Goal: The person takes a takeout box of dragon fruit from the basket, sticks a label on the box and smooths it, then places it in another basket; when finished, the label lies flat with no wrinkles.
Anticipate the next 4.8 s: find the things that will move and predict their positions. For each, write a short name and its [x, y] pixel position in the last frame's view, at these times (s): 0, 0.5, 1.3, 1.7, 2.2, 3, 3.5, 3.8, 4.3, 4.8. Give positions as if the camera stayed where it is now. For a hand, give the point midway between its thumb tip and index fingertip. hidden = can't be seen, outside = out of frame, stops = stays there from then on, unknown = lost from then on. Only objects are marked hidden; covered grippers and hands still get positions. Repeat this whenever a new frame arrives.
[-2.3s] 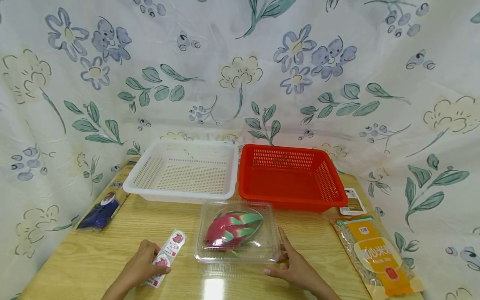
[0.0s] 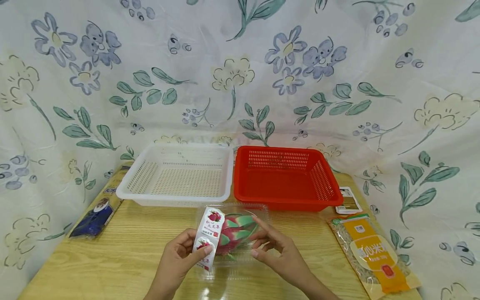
white label backing strip: [208, 238] [227, 244] [226, 252] [227, 252] [224, 257] [174, 243] [171, 243] [172, 247] [171, 255] [171, 257]
dragon fruit label sticker: [213, 223] [233, 230] [231, 242] [231, 238] [237, 237] [240, 202] [236, 215] [237, 217] stops
left hand: [205, 242] [225, 252] [229, 253] [229, 255] [224, 260] [173, 239] [170, 237] [171, 242] [168, 249] [164, 252]
right hand: [248, 233] [227, 242] [223, 245] [225, 243] [232, 239] [238, 206] [232, 218] [233, 223] stops

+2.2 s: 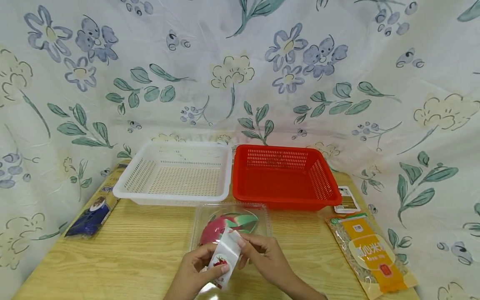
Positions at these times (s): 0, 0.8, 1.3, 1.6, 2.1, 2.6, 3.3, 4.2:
white label backing strip: [224, 258] [173, 244] [169, 243] [170, 247] [169, 256] [169, 258] [170, 260] [171, 253]
dragon fruit label sticker: [236, 238] [239, 202] [235, 215] [236, 217] [237, 220] stops
left hand: [223, 260] [171, 240] [168, 237] [169, 241] [166, 249] [162, 251] [160, 251] [177, 226]
right hand: [231, 239] [237, 205] [231, 217] [232, 222] [234, 225] [234, 222] [234, 224] [253, 221]

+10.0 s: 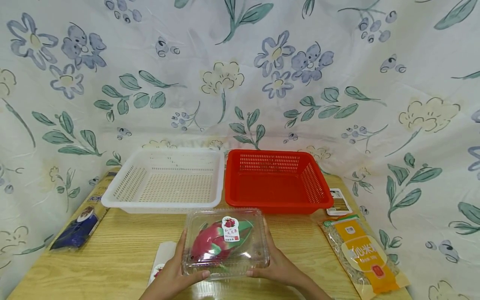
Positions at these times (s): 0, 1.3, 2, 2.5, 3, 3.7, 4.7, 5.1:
clear plastic takeout box with dragon fruit: [226, 242] [225, 242] [226, 240] [226, 238] [227, 237] [228, 235] [230, 231] [232, 229]
dragon fruit label sticker: [231, 228] [231, 228] [232, 226] [233, 224] [233, 223] [234, 221] [237, 216] [238, 214]
left hand: [191, 248] [189, 247] [190, 245] [190, 243] [191, 242] [192, 240] [194, 236] [196, 234]
right hand: [251, 243] [249, 244] [252, 241] [253, 239] [253, 238] [254, 237] [257, 232] [260, 231]

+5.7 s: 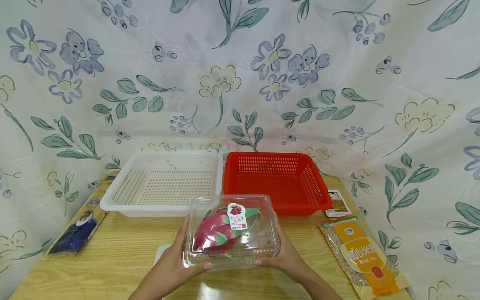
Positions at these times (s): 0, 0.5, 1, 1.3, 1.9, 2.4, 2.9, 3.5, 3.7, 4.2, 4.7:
clear plastic takeout box with dragon fruit: [232, 231] [233, 229] [235, 227] [235, 225] [238, 220] [238, 217] [238, 215] [240, 210] [241, 209] [244, 207] [246, 206]
dragon fruit label sticker: [237, 216] [239, 214] [240, 211] [241, 210] [244, 204] [244, 202] [245, 200] [246, 196] [247, 195] [249, 194] [252, 192]
left hand: [194, 236] [196, 235] [197, 233] [197, 231] [200, 223] [201, 220] [202, 217] [203, 213] [203, 211] [207, 210] [209, 208]
right hand: [259, 232] [261, 231] [262, 228] [262, 226] [263, 221] [265, 218] [265, 216] [265, 213] [265, 211] [268, 210] [271, 209]

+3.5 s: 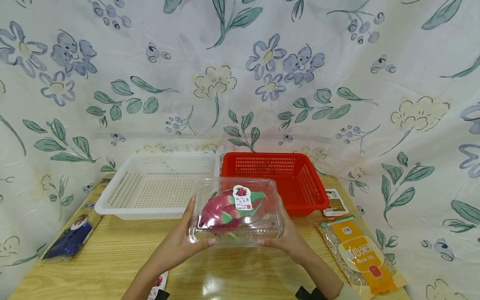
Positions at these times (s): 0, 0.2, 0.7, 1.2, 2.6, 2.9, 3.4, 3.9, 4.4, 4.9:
clear plastic takeout box with dragon fruit: [236, 212] [237, 210] [241, 208] [243, 207] [248, 201] [251, 199] [256, 192] [259, 188] [261, 186] [262, 184]
dragon fruit label sticker: [242, 197] [243, 196] [246, 195] [249, 193] [254, 188] [257, 186] [263, 181] [266, 176] [267, 174] [269, 172]
left hand: [199, 215] [199, 213] [203, 212] [205, 210] [212, 209] [214, 210] [216, 210] [217, 210] stops
right hand: [262, 214] [262, 212] [265, 210] [268, 210] [272, 204] [274, 202] [279, 197] [281, 193] [281, 191] [284, 188]

